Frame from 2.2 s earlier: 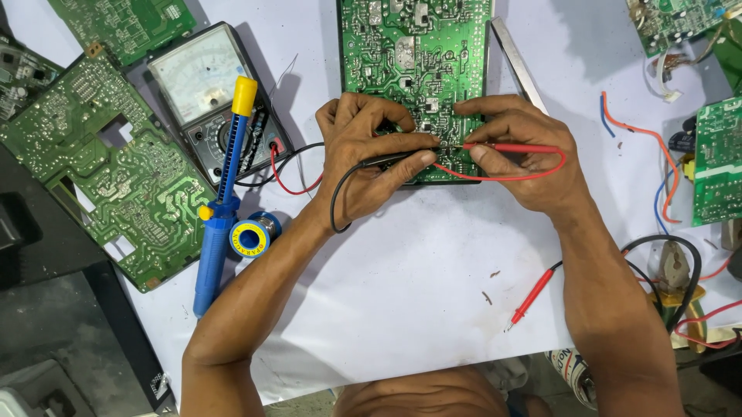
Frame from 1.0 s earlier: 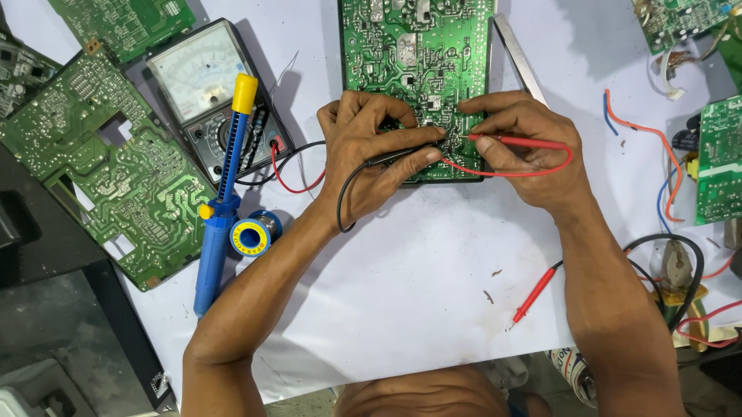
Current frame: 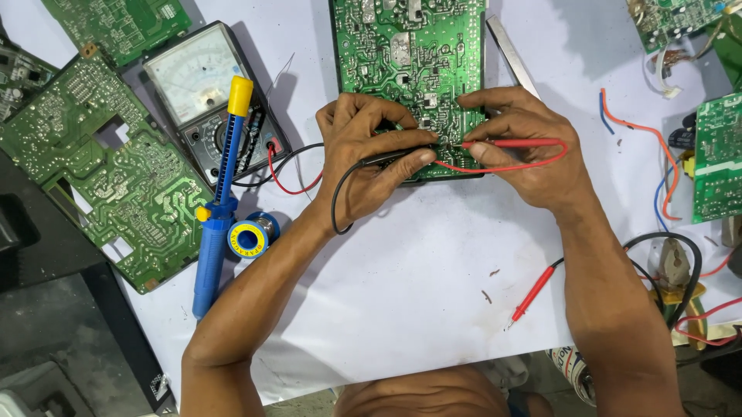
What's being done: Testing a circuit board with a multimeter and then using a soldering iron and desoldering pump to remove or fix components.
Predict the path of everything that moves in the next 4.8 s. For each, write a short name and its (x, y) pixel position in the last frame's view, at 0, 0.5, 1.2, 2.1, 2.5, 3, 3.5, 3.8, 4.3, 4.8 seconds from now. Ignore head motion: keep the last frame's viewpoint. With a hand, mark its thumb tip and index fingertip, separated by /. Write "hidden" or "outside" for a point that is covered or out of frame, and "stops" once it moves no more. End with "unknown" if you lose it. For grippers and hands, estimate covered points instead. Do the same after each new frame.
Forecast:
red multimeter probe with red lead: (511, 142) (513, 139) (505, 142) (505, 141) (479, 164) (490, 157) (487, 157) (478, 160) (477, 163) (472, 169)
black multimeter probe: (390, 155) (395, 158) (384, 151) (366, 144) (355, 162) (381, 190) (376, 186) (366, 183) (355, 180) (357, 177)
left hand: (433, 155)/(437, 138) (437, 157)/(441, 136) (425, 149)/(431, 141) (405, 142)/(411, 138) (393, 152)/(398, 137) (419, 184)/(422, 166) (411, 183)/(417, 168) (403, 179)/(409, 168) (393, 173)/(402, 162) (395, 172)/(400, 164)
right hand: (470, 146)/(466, 140) (473, 140)/(470, 137) (465, 141)/(464, 137) (466, 139)/(463, 133) (445, 162)/(443, 152) (452, 157)/(449, 149) (452, 156)/(447, 149) (444, 160)/(440, 148) (442, 162)/(439, 151) (438, 167)/(433, 158)

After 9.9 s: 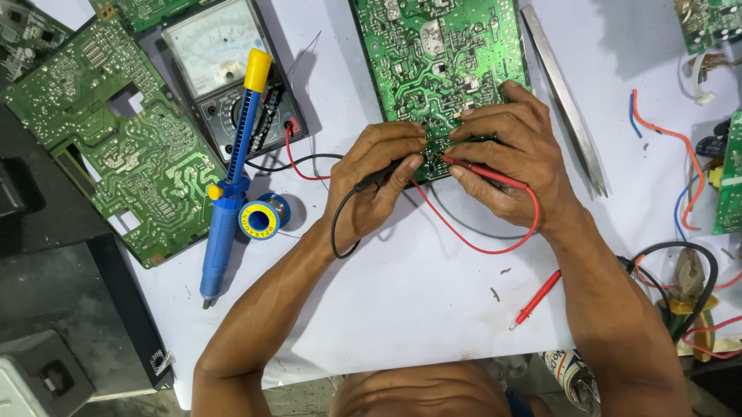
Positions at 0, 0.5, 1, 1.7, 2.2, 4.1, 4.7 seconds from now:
green circuit board in black tray: (442, 65) (442, 65) (442, 65) (448, 56) (457, 60) (442, 68) (442, 68)
red multimeter probe with red lead: (485, 173) (482, 175) (477, 173) (444, 191) (440, 192) (452, 194) (452, 194)
black multimeter probe: (380, 176) (372, 169) (372, 167) (387, 185) (387, 197) (364, 189) (372, 189)
left hand: (416, 159)/(424, 145) (404, 154)/(416, 141) (404, 154)/(416, 142) (421, 157)/(421, 145) (421, 176)/(425, 166) (386, 170)/(392, 154) (393, 163)/(398, 154)
right hand: (447, 164)/(450, 159) (443, 168)/(443, 162) (441, 165)/(443, 156) (423, 180)/(425, 166) (432, 183)/(430, 168) unknown

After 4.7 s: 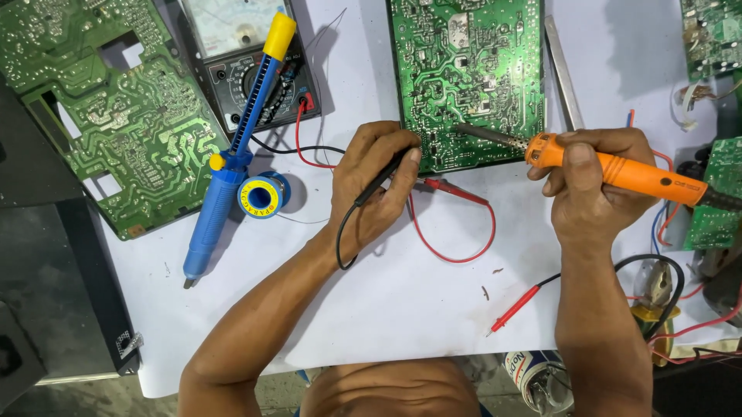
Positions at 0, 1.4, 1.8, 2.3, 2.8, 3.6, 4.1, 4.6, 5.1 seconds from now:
black multimeter probe: (381, 177) (379, 180) (431, 242) stops
orange soldering iron: (591, 166) (582, 172) (617, 148) (626, 154) (667, 124) (603, 161) (571, 174) (573, 170) (551, 188)
blue and yellow desoldering pump: (233, 162) (233, 162) (233, 162) (235, 162) (360, 244) (360, 148) (355, 73) (375, 77) (370, 65)
left hand: (413, 151)/(418, 142) (414, 152)/(418, 143) (343, 204)/(393, 168) (251, 191)/(205, 174) (366, 261)/(339, 222) (416, 201)/(395, 123) (312, 110)/(381, 4) (333, 123)/(405, 8) (335, 118)/(394, 7)
right hand: (579, 144)/(577, 143) (565, 154)/(568, 149) (627, 132)/(612, 135) (640, 141)/(623, 136) (690, 174)/(680, 117) (605, 144)/(596, 147) (563, 153)/(557, 148) (565, 155)/(560, 151) (534, 179)/(537, 168)

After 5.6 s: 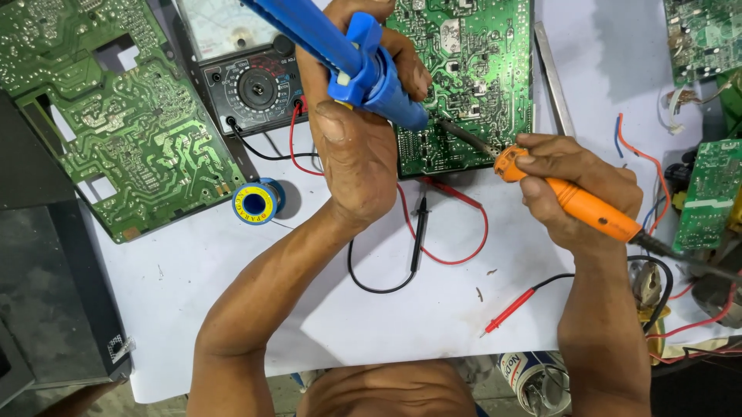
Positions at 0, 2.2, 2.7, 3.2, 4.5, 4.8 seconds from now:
orange soldering iron: (547, 183) hidden (541, 196) hidden (690, 148) (735, 122)
blue and yellow desoldering pump: (359, 70) (454, 157) (456, 226) (445, 171) (365, 51) (484, 218)
left hand: (326, 119)/(375, 6) (449, 184)/(443, 145) (471, 223)/(475, 208) (464, 212)/(467, 147) (333, 50)/(420, 60) (444, 232)/(462, 199)
right hand: (531, 175)/(533, 164) outside/(724, 152) (586, 244)/(543, 172) outside/(688, 153) (650, 168)/(698, 144) (737, 196)/(683, 116)

